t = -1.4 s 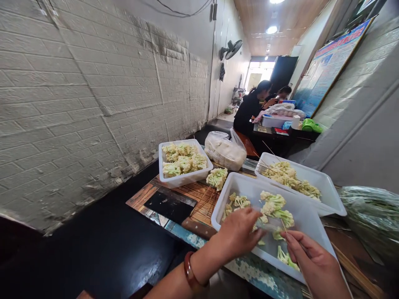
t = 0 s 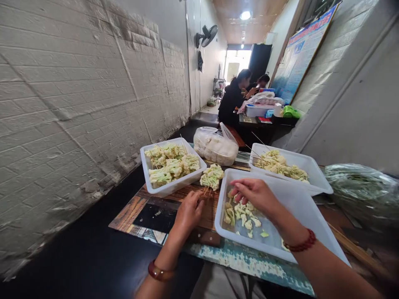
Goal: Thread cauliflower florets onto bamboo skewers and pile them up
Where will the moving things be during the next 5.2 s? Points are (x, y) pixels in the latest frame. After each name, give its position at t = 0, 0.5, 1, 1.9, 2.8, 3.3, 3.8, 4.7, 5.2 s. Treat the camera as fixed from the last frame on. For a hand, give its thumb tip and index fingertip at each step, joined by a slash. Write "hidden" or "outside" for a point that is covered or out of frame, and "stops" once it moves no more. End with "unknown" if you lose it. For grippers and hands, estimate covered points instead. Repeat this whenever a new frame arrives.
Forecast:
bundle of bamboo skewers: (365, 262) (365, 262) (365, 262) (389, 261) outside outside outside stops
single bamboo skewer: hidden hidden hidden hidden (322, 215) (304, 199) (296, 187) (318, 191) (357, 231)
left hand: (201, 200)/(205, 194) (240, 197)/(240, 191) (276, 223)/(278, 219) (274, 227)/(275, 220) (303, 209)/(301, 205) (265, 189)/(262, 195) (262, 191)/(260, 195) (284, 217)/(285, 220) (298, 236)/(306, 236)
right hand: (232, 184)/(229, 187) (327, 205)/(313, 203) (372, 238)/(360, 230) (346, 226)/(341, 219) (348, 243)/(340, 230) (376, 251)/(364, 235) unknown

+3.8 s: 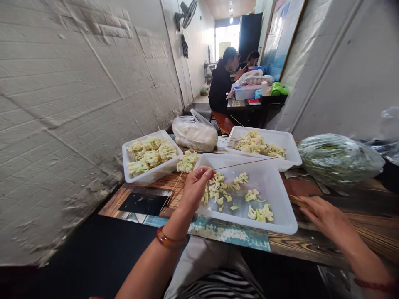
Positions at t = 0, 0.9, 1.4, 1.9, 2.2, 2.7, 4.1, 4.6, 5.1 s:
bundle of bamboo skewers: (349, 221) (336, 220) stops
single bamboo skewer: (244, 164) (261, 165) (293, 196) (281, 189) (279, 189) (267, 196) (244, 193) (243, 215) (243, 210)
large cauliflower floret: (265, 213) (265, 213) (265, 213) (260, 211) (233, 181) (225, 171) (217, 174) stops
left hand: (213, 171)/(215, 176) (231, 191)/(234, 194) (247, 206)/(255, 206) (256, 213)/(256, 216) (231, 184)/(241, 188) (222, 180)/(224, 168) (214, 172)/(217, 175) (214, 173)/(215, 172) (218, 173)/(220, 175)

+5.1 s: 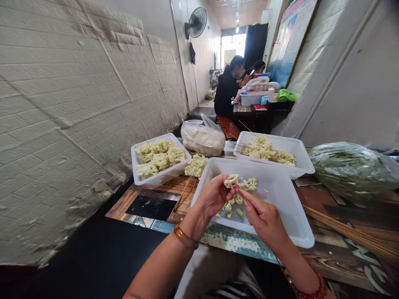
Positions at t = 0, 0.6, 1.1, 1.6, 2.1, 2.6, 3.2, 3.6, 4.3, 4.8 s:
single bamboo skewer: (259, 218) (257, 217) (253, 219) (255, 219) (255, 219) (254, 220) (256, 221) (255, 221) (259, 220) (257, 227)
large cauliflower floret: (231, 181) (231, 181) (225, 184) (229, 187) (229, 188) (231, 189) (234, 192) (235, 193) (239, 190) (235, 193)
left hand: (232, 178)/(233, 180) (231, 180)/(228, 179) (229, 181)/(227, 183) (233, 184)/(230, 187) (230, 184)/(230, 188) (234, 186)/(232, 190) (237, 190)/(234, 194) (239, 192)/(235, 196) (222, 175)/(236, 183) (236, 190)/(235, 192)
right hand: (244, 203)/(235, 189) (244, 203)/(234, 190) (242, 206)/(235, 194) (244, 204)/(237, 194) (243, 205)/(235, 195) (244, 205)/(238, 198) (245, 204)/(238, 200) (244, 204)/(238, 202) (248, 197)/(241, 201) (240, 202)/(235, 203)

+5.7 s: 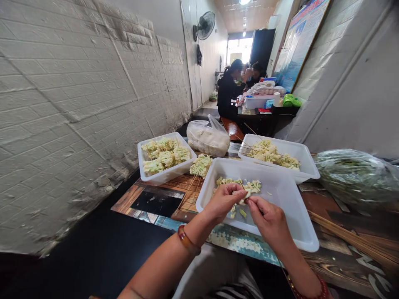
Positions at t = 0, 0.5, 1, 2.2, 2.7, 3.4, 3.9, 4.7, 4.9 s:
single bamboo skewer: (263, 226) (275, 219) (285, 220) (278, 219) (268, 219) stops
large cauliflower floret: (244, 193) (265, 186) (281, 186) (269, 188) (257, 190) (255, 192) stops
green-stemmed cauliflower floret: hidden hidden hidden (248, 178) (240, 179) (238, 181) (238, 181) (240, 185) (240, 184)
left hand: (248, 191)/(242, 199) (238, 177)/(240, 178) (245, 182)/(247, 183) (252, 180)/(247, 173) (243, 179)/(235, 177) (242, 179)/(236, 178) (241, 179)/(235, 178) (246, 184)/(239, 182) (247, 184)/(242, 183)
right hand: (249, 201)/(244, 203) (265, 196)/(259, 196) (275, 195)/(268, 191) (267, 198)/(259, 196) (257, 204)/(249, 205) stops

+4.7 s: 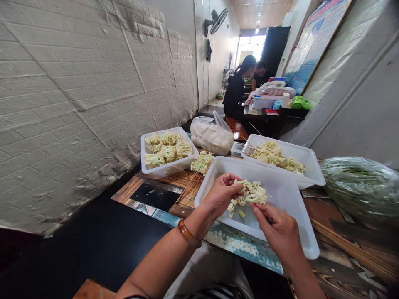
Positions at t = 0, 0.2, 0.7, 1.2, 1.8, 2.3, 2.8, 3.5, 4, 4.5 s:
single bamboo skewer: (266, 224) (265, 224) (264, 225) (264, 226) (264, 226) (265, 225) (263, 227) (264, 225) (273, 222) (277, 223)
large cauliflower floret: (257, 195) (257, 195) (256, 197) (256, 199) (257, 199) (258, 196) (252, 192) (256, 193) (260, 187) (258, 188)
green-stemmed cauliflower floret: (241, 185) (241, 185) (241, 187) (239, 188) (242, 189) (246, 189) (246, 186) (250, 188) (258, 180) (269, 181)
left hand: (247, 185)/(240, 182) (248, 185)/(243, 183) (246, 184)/(241, 186) (247, 187)/(241, 188) (248, 189)/(243, 192) (244, 182)/(247, 188) (244, 180)/(244, 189) (252, 188)/(245, 198) (230, 170)/(232, 169) (228, 173)/(230, 171)
right hand: (255, 209)/(250, 209) (255, 209)/(250, 209) (255, 211)/(249, 211) (254, 212)/(250, 214) (254, 211)/(250, 214) (254, 210)/(250, 212) (253, 210)/(248, 214) (256, 209)/(253, 217) (264, 202)/(257, 205) (269, 202)/(262, 202)

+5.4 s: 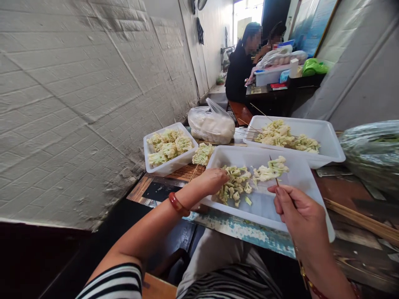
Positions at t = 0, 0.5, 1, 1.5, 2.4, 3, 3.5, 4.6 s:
single bamboo skewer: (287, 213) (287, 213) (279, 209) (267, 211) (262, 215) (263, 213) (264, 214) (259, 214)
large cauliflower floret: (266, 174) (265, 173) (260, 177) (247, 187) (242, 188) (243, 188) (244, 189) (240, 186)
green-stemmed cauliflower floret: (277, 166) (277, 166) (269, 167) (253, 176) (249, 177) stops
small cauliflower floret: hidden (229, 175) (242, 171) (235, 168) (234, 171) (236, 171) (238, 174) (239, 173)
left hand: (220, 184)/(224, 189) (224, 181)/(234, 182) (241, 169)/(236, 172) (233, 166)/(234, 168) (233, 169)/(234, 173) (236, 171)/(236, 173) (239, 175)/(237, 180) (238, 170)/(241, 176)
right hand: (277, 190)/(267, 190) (277, 190)/(268, 190) (271, 191)/(264, 193) (260, 195)/(255, 202) (254, 198)/(249, 204) (254, 198)/(250, 204) (255, 200)/(255, 209) (249, 198)/(246, 204)

